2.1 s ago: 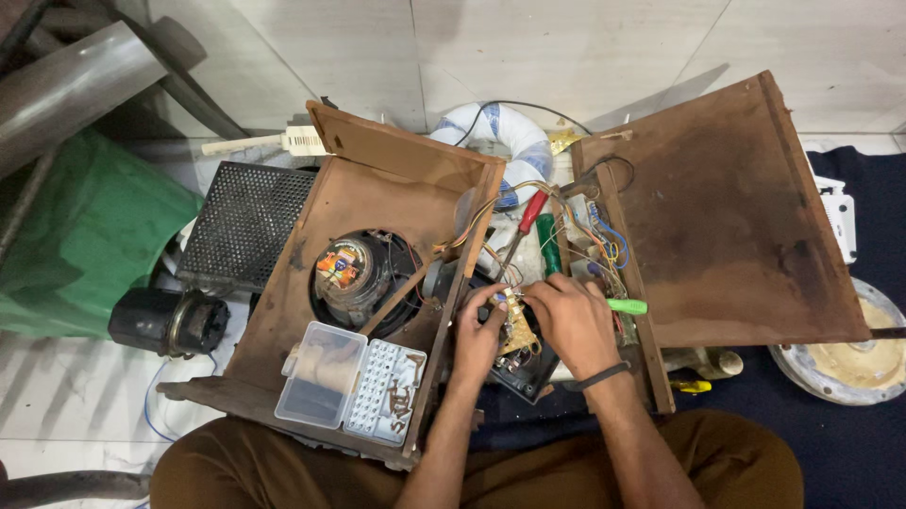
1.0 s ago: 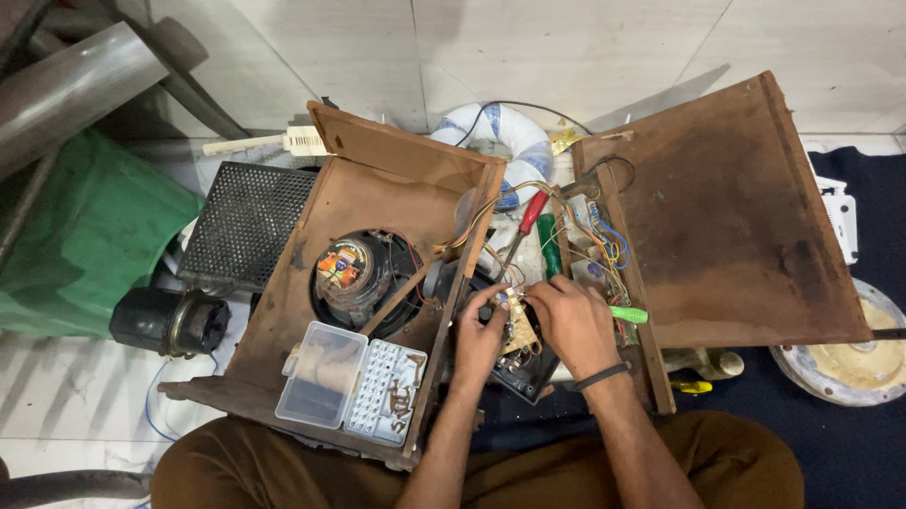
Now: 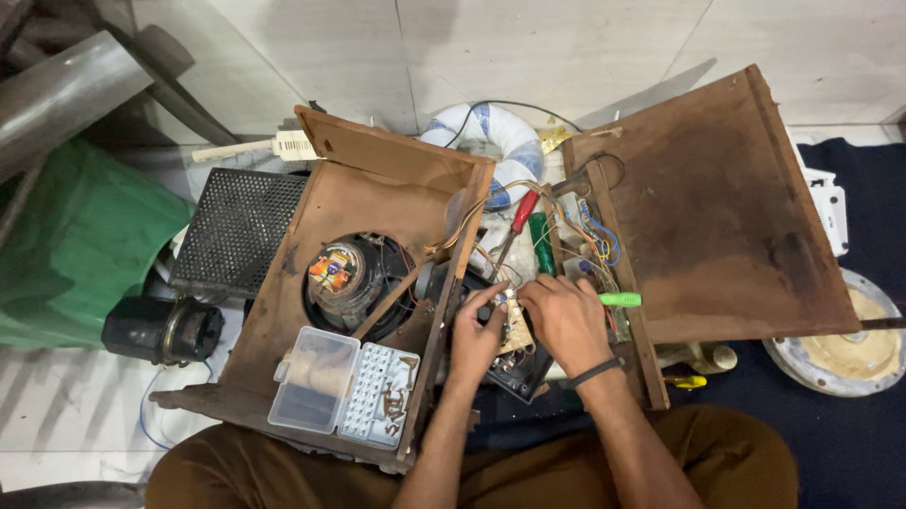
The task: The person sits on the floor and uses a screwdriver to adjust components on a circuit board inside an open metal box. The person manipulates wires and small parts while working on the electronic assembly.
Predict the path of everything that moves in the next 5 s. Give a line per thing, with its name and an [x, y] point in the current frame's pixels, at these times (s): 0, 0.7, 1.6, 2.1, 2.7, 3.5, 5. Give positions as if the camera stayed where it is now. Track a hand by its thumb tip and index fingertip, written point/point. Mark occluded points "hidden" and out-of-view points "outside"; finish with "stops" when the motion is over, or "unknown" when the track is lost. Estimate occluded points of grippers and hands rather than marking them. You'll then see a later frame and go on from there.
light green-handled screwdriver: [604, 298] hidden [587, 264] [578, 290] [575, 279] [567, 286] [568, 285]
right hand: [525, 301]/[523, 298] [551, 280]/[543, 264] [544, 275]/[525, 278] [530, 280]/[518, 275] [526, 282]/[517, 284] stops

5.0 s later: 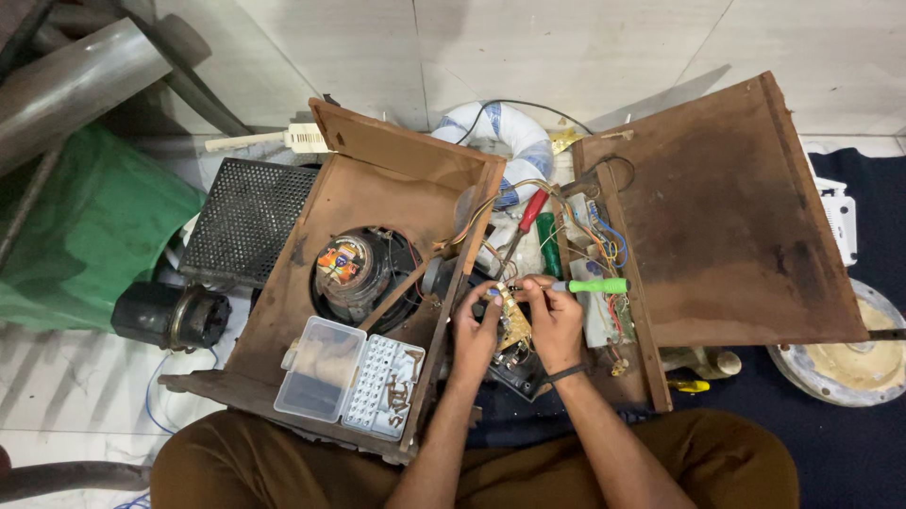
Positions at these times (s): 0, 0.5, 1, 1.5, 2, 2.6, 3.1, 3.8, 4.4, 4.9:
light green-handled screwdriver: [573, 286] [580, 289] [572, 291] [570, 291] [567, 291] [567, 280] [570, 261] [569, 276] [570, 283] [567, 286]

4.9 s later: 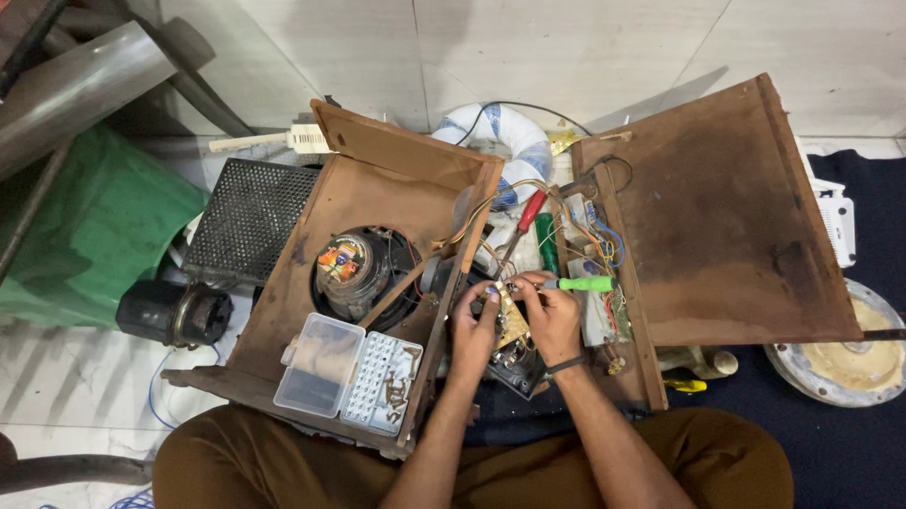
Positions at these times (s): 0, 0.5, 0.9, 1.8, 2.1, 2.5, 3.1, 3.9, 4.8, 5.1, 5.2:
light green-handled screwdriver: [565, 284] [555, 286] [553, 277] [576, 268] [572, 270] [568, 272] [572, 267] [575, 268] [580, 271] [573, 276] [573, 276]

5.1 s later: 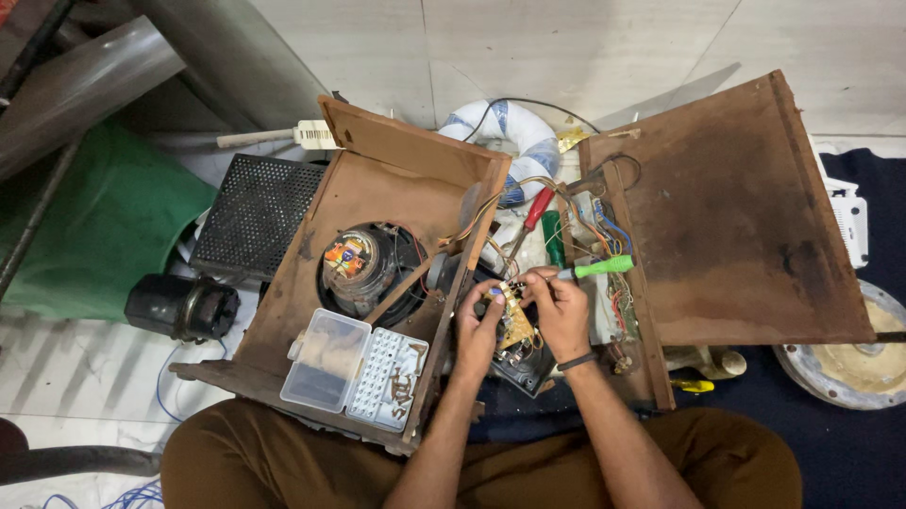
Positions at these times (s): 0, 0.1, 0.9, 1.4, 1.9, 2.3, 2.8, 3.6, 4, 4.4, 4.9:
light green-handled screwdriver: [580, 271] [581, 271] [578, 272] [577, 273] [579, 272] [578, 272] [575, 273] [568, 277] [575, 278] [573, 286] [569, 293]

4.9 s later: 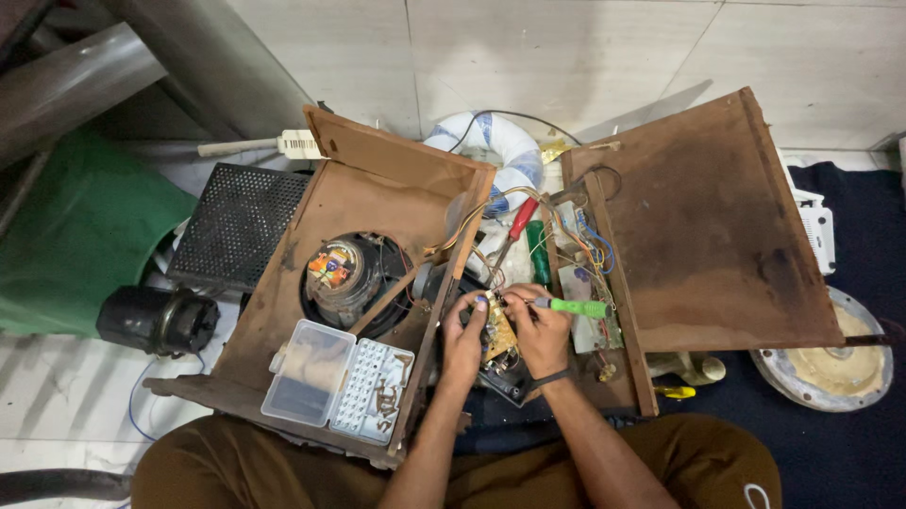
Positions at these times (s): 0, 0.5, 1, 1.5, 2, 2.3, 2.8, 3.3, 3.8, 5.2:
light green-handled screwdriver: [555, 304] [552, 301] [548, 303] [551, 299] [553, 290] [544, 284] [538, 269] [516, 262] [460, 299] [474, 300]
small tan circuit board: [498, 328] [497, 327] [493, 330] [494, 329] [495, 328] [499, 329] [503, 331] [507, 337] [501, 351] [506, 346]
right hand: [513, 296]/[508, 293] [512, 294]/[509, 290] [505, 296]/[503, 292] [506, 294]/[503, 290] [508, 291]/[507, 290] [506, 291]/[506, 289] [505, 289]/[511, 289] [503, 288]/[507, 288] [487, 308]/[484, 297] [491, 308]/[487, 294]

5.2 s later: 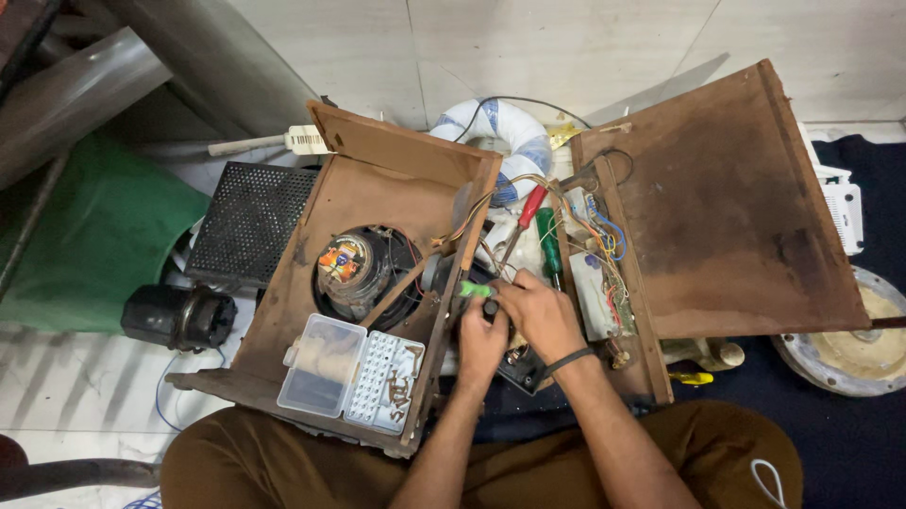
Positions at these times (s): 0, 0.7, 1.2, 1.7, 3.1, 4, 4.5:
light green-handled screwdriver: [483, 291] [541, 284] [519, 254] [515, 257] [529, 256] [537, 249] [540, 250]
small tan circuit board: [517, 336] [513, 316] [517, 316] [519, 315] [514, 317] [508, 309] [510, 304]
left hand: [502, 306]/[499, 300] [498, 299]/[499, 285] [500, 299]/[498, 282] [502, 302]/[501, 283] [502, 301]/[499, 284] [494, 295]/[488, 270] [480, 297]/[490, 271]
right hand: [501, 299]/[496, 285] [525, 277]/[523, 268] [520, 289]/[520, 289] [518, 294]/[519, 292] [517, 283]/[511, 275] [523, 276]/[518, 276] [532, 278]/[528, 282]

